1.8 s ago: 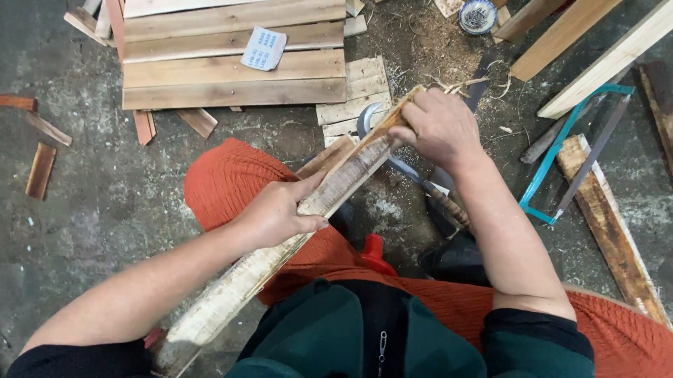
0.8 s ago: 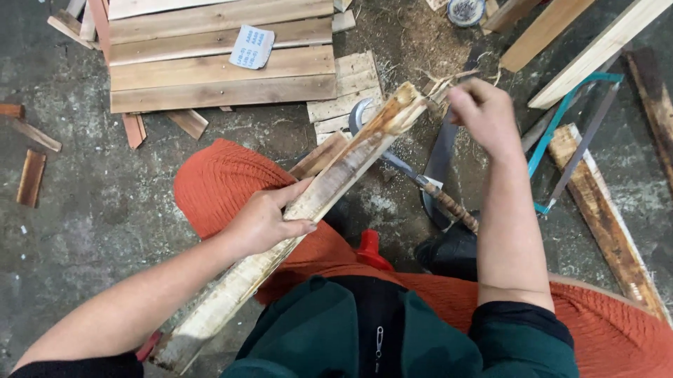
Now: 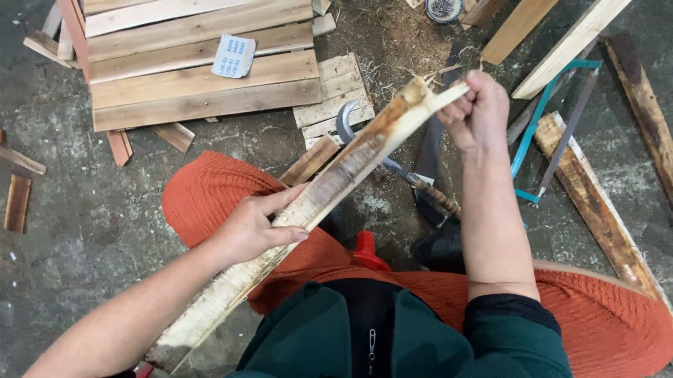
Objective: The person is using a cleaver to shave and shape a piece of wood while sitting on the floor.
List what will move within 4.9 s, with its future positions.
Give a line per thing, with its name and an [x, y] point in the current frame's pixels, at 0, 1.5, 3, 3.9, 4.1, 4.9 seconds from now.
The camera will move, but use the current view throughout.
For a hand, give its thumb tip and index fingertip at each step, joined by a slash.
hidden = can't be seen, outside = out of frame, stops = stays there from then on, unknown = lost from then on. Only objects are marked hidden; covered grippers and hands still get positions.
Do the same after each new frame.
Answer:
rough pale wooden plank with brown bark patch: [298, 218] [306, 163] [283, 182] [287, 161] [288, 160] [304, 149]
curved billhook cleaver with long wooden handle: [415, 182] [401, 169] [429, 130] [409, 135] [384, 163] [464, 111]
left hand: [306, 236]/[305, 181] [285, 224]/[307, 196] [258, 220]/[288, 196] [294, 180]/[299, 157] [299, 174]/[301, 148] [310, 163]/[312, 137]
right hand: [465, 75]/[476, 94] [391, 162]/[392, 134] [412, 109]/[421, 109] [390, 125]/[395, 124] [363, 153]/[367, 146] [448, 91]/[456, 96]

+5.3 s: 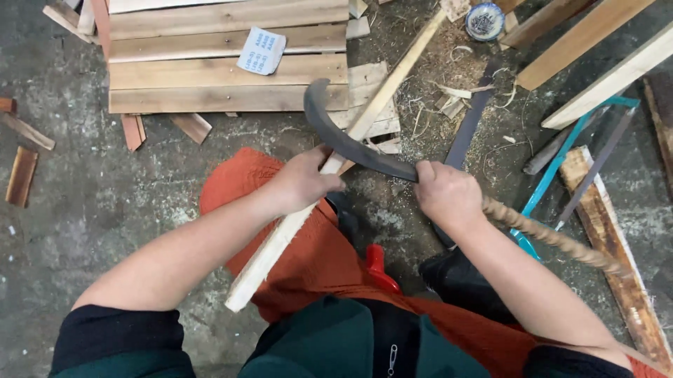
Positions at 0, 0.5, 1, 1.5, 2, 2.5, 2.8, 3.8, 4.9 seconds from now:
rough pale wooden plank with brown bark patch: [336, 160] [335, 169] [333, 180] [335, 175] [336, 187] [332, 185] [332, 191] [334, 187] [337, 179]
curved billhook cleaver with long wooden handle: [447, 187] [489, 160] [519, 143] [553, 125] [529, 107] [557, 108] [522, 98] [533, 93] [458, 161]
left hand: [347, 182]/[335, 141] [340, 197]/[343, 146] [340, 204]/[347, 155] [341, 194]/[351, 149] [338, 209]/[363, 157] [331, 209]/[355, 157] [330, 212]/[355, 155] [327, 210]/[355, 154] [351, 206]/[341, 163]
right hand: [424, 177]/[429, 176] [468, 142]/[472, 142] [500, 123]/[504, 129] [515, 92]/[540, 90] [482, 85]/[498, 78] [519, 69]/[530, 59] [496, 74]/[497, 79] [520, 60]/[517, 70] [436, 148]/[444, 142]

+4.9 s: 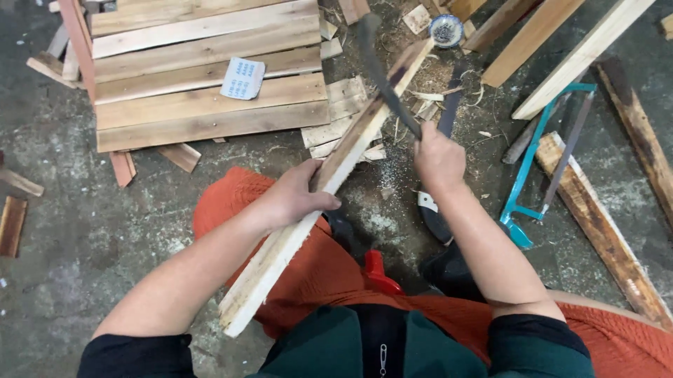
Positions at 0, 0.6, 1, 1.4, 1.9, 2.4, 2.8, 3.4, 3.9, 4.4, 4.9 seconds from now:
rough pale wooden plank with brown bark patch: [324, 184] [316, 195] [320, 183] [307, 183] [309, 190] [321, 193] [318, 91] [286, 99] [300, 123] [299, 116] [301, 113]
curved billhook cleaver with long wooden handle: [436, 155] [461, 138] [498, 126] [425, 177] [449, 155] [480, 121] [501, 125] [459, 157] [396, 175] [391, 187] [389, 192]
left hand: [340, 206]/[326, 170] [331, 210]/[328, 176] [326, 196]/[338, 180] [313, 182]/[328, 152] [312, 201]/[334, 164] [315, 214]/[344, 175] [330, 171]/[330, 107] [319, 92]/[304, 85] [250, 98]/[242, 102] [224, 104]/[228, 103] [219, 94]/[237, 103]
right hand: [414, 146]/[420, 140] [445, 122]/[451, 122] [479, 104]/[489, 109] [404, 174]/[407, 167] [426, 145]/[431, 136] [455, 113]/[463, 109] [481, 107]/[491, 113] [431, 139]/[438, 135] [365, 161]/[367, 166] [366, 176]/[373, 181] [359, 178]/[368, 177]

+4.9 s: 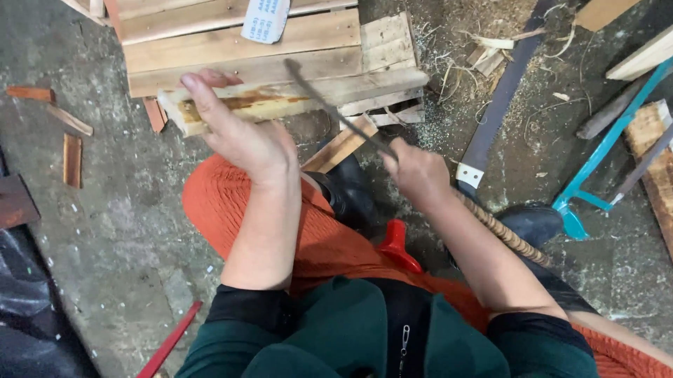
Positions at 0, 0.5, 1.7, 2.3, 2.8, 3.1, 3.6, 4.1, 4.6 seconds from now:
rough pale wooden plank with brown bark patch: [294, 99] [293, 99] [324, 128] [339, 132] [326, 121] [329, 126] [318, 115] [282, 94] [276, 111]
curved billhook cleaver with long wooden handle: [416, 173] [420, 155] [443, 156] [422, 115] [464, 120] [490, 133] [672, 185] [607, 97] [374, 101]
long thin wood strip: hidden hidden hidden hidden [390, 99] [410, 104] [520, 75] [455, 60] [375, 41]
left hand: [184, 82]/[214, 86] [176, 80]/[212, 90] [282, 153]/[245, 124] [317, 182]/[310, 145] [301, 161]/[292, 116] [318, 166]/[318, 119] [298, 145]/[293, 87] [244, 97]/[210, 22] [251, 122]/[216, 65]
right hand: [382, 154]/[395, 153] [391, 144]/[401, 141] [415, 132]/[423, 137] [390, 102]/[399, 102] [428, 99]/[432, 109] [455, 103]/[470, 127] outside [573, 60]/[570, 83] [339, 91]/[336, 91]

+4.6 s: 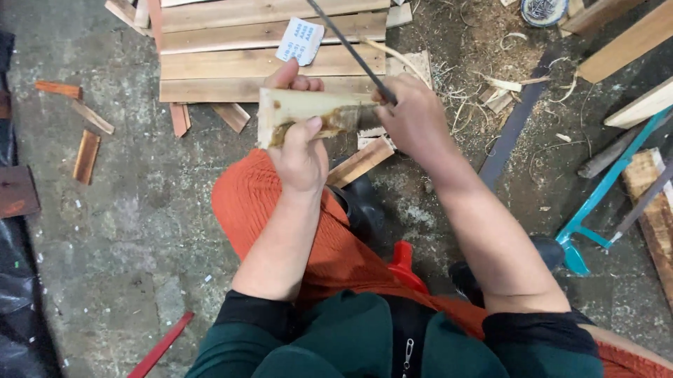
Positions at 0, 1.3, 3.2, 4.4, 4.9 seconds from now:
rough pale wooden plank with brown bark patch: [336, 113] [332, 139] [356, 112] [352, 94] [315, 104]
curved billhook cleaver with long wooden handle: [410, 119] [425, 156] hidden [427, 180] [438, 172]
left hand: [315, 120]/[292, 69] [302, 152]/[265, 123] [335, 99]/[324, 41] [304, 92]/[282, 76] [287, 95]/[241, 81]
right hand: [379, 108]/[376, 107] [399, 135]/[403, 144] outside [407, 158]/[404, 158] [420, 149]/[417, 146]

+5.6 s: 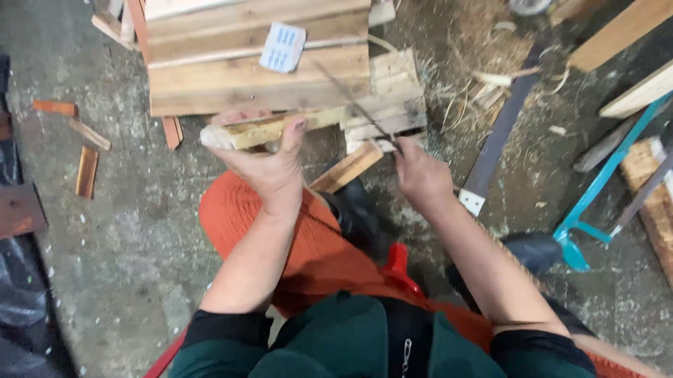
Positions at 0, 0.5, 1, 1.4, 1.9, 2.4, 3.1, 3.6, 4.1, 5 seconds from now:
rough pale wooden plank with brown bark patch: [300, 123] [307, 118] [302, 125] [308, 129] [319, 141] [320, 148] [317, 151] [324, 160] [335, 166] [331, 150]
curved billhook cleaver with long wooden handle: [421, 170] [435, 155] [440, 161] [437, 167] [417, 173] [417, 169] [441, 166] [425, 176] [423, 190] [450, 167]
left hand: [303, 114]/[228, 113] [305, 127]/[239, 118] [304, 131]/[236, 119] [303, 130]/[242, 122] [313, 149]/[249, 144] [314, 165]/[254, 154] [307, 164]/[251, 154] [322, 183]/[273, 164] [328, 198]/[298, 166] [294, 187]/[264, 157]
right hand: [398, 158]/[400, 148] [411, 147]/[415, 141] [417, 154]/[419, 146] [414, 154]/[417, 149] [386, 162]/[388, 149] [391, 155]/[393, 148] [427, 156]/[427, 145] [409, 167]/[406, 156] [399, 176]/[397, 160] [436, 148]/[433, 140]

